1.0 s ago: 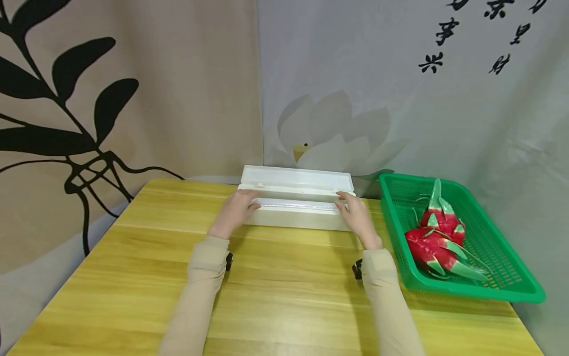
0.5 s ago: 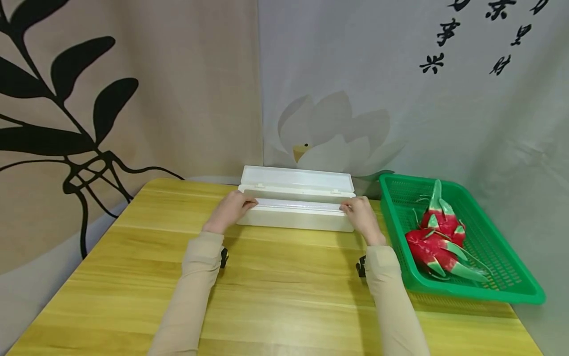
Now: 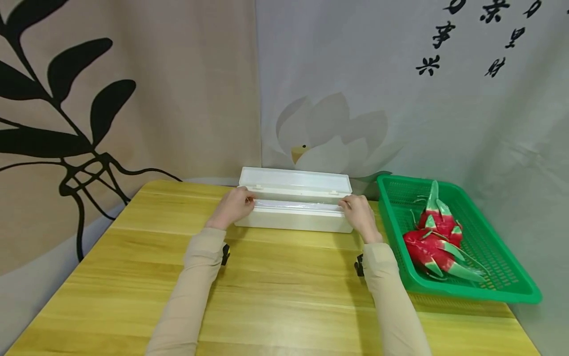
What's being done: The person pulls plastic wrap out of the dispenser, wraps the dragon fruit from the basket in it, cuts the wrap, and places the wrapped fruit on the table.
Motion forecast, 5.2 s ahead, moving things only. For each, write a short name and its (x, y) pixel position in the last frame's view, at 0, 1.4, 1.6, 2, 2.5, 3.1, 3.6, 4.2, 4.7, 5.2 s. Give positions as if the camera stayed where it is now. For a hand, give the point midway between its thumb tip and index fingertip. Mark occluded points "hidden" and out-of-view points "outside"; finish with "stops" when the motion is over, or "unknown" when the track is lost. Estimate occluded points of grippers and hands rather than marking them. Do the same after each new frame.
clear plastic wrap sheet: (297, 206) (300, 197) (300, 197) (299, 194) (299, 190) (300, 188) (301, 183) (302, 180) stops
left hand: (250, 201) (253, 186) (253, 185) (252, 180) (252, 174) (250, 167) (250, 161) (249, 155) (249, 152) (249, 149)
right hand: (334, 203) (339, 191) (340, 189) (342, 185) (344, 181) (347, 175) (350, 168) (354, 163) (356, 159) (358, 157)

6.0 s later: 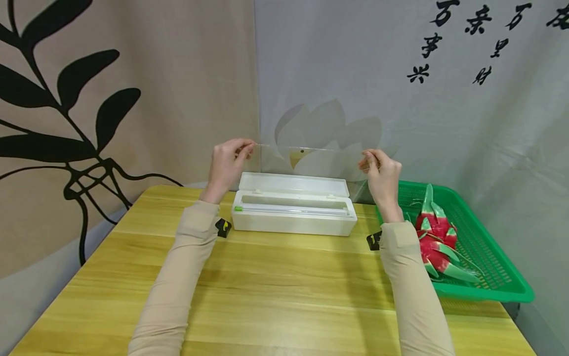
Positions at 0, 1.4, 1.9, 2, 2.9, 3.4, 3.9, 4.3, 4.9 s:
clear plastic wrap sheet: (302, 175) (304, 167) (303, 164) (302, 164) (303, 159) (303, 158) (304, 155) (304, 155) (305, 164)
left hand: (249, 145) (246, 128) (245, 124) (244, 123) (243, 114) (243, 110) (242, 108) (243, 106) (237, 126)
right hand: (358, 152) (365, 135) (368, 130) (369, 130) (373, 121) (375, 117) (381, 115) (385, 114) (392, 135)

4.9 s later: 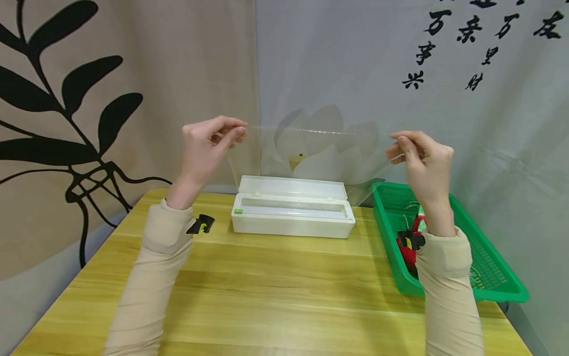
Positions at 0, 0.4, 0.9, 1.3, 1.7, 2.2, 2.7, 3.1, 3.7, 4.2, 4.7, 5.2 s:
clear plastic wrap sheet: (306, 165) (307, 178) (306, 203) (304, 230) (301, 258) (298, 279) (295, 285) (294, 287) (296, 289) stops
left hand: (240, 129) (235, 152) (231, 197) (222, 243) (218, 290) (223, 329) (225, 345) (228, 351) (234, 337) (237, 341) stops
right hand: (388, 137) (396, 164) (404, 207) (403, 253) (393, 300) (378, 330) (362, 345) (358, 349) (361, 346) (365, 343) (376, 331) (389, 293)

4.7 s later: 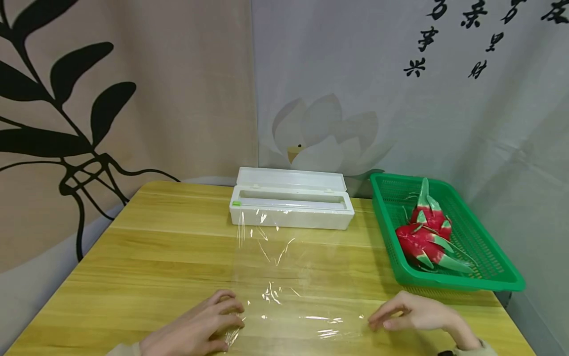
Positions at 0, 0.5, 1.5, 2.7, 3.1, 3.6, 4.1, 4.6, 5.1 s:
red dragon fruit with green tips: (424, 246) (424, 246) (423, 246) (423, 229) (422, 210) (395, 205) (358, 222) (313, 251) (288, 271)
left hand: (234, 338) (234, 335) (231, 321) stops
right hand: (373, 322) (386, 286) (402, 243) (405, 225) (406, 203) (380, 203) (343, 223) (299, 250) (272, 274)

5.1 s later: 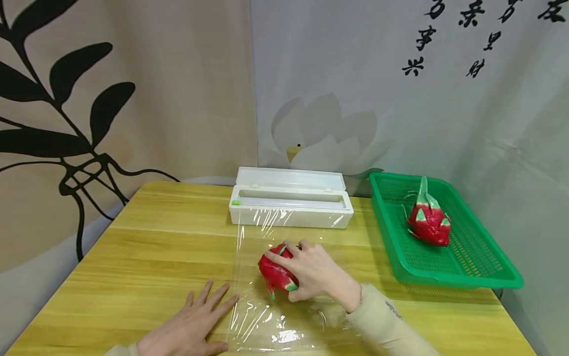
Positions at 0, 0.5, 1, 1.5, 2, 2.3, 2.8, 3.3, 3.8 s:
clear plastic wrap sheet: (295, 282) (295, 282) (295, 282) (295, 282) (295, 282) (294, 280) (293, 278) (293, 272) (293, 268)
left hand: (231, 319) (231, 318) (233, 319) (234, 337) (229, 346) (226, 347) (230, 336) (236, 323) (248, 299)
right hand: (272, 273) (266, 283) (270, 290) (315, 283) (346, 318) (351, 337) (349, 332) (345, 296) (332, 274)

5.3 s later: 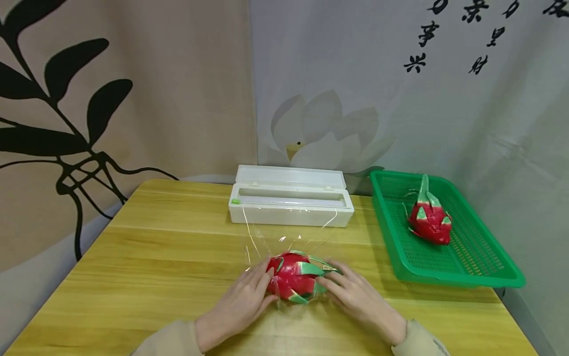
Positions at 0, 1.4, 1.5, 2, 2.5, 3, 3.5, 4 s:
clear plastic wrap sheet: (293, 265) (293, 246) (293, 245) stops
red dragon fruit with green tips: (293, 276) (293, 249) (293, 247) stops
left hand: (271, 284) (274, 236) (274, 233) (271, 228) (270, 222) (275, 226) (277, 229) (271, 225)
right hand: (314, 284) (313, 243) (312, 239) (310, 232) (301, 233) (291, 236) (291, 234) (306, 210)

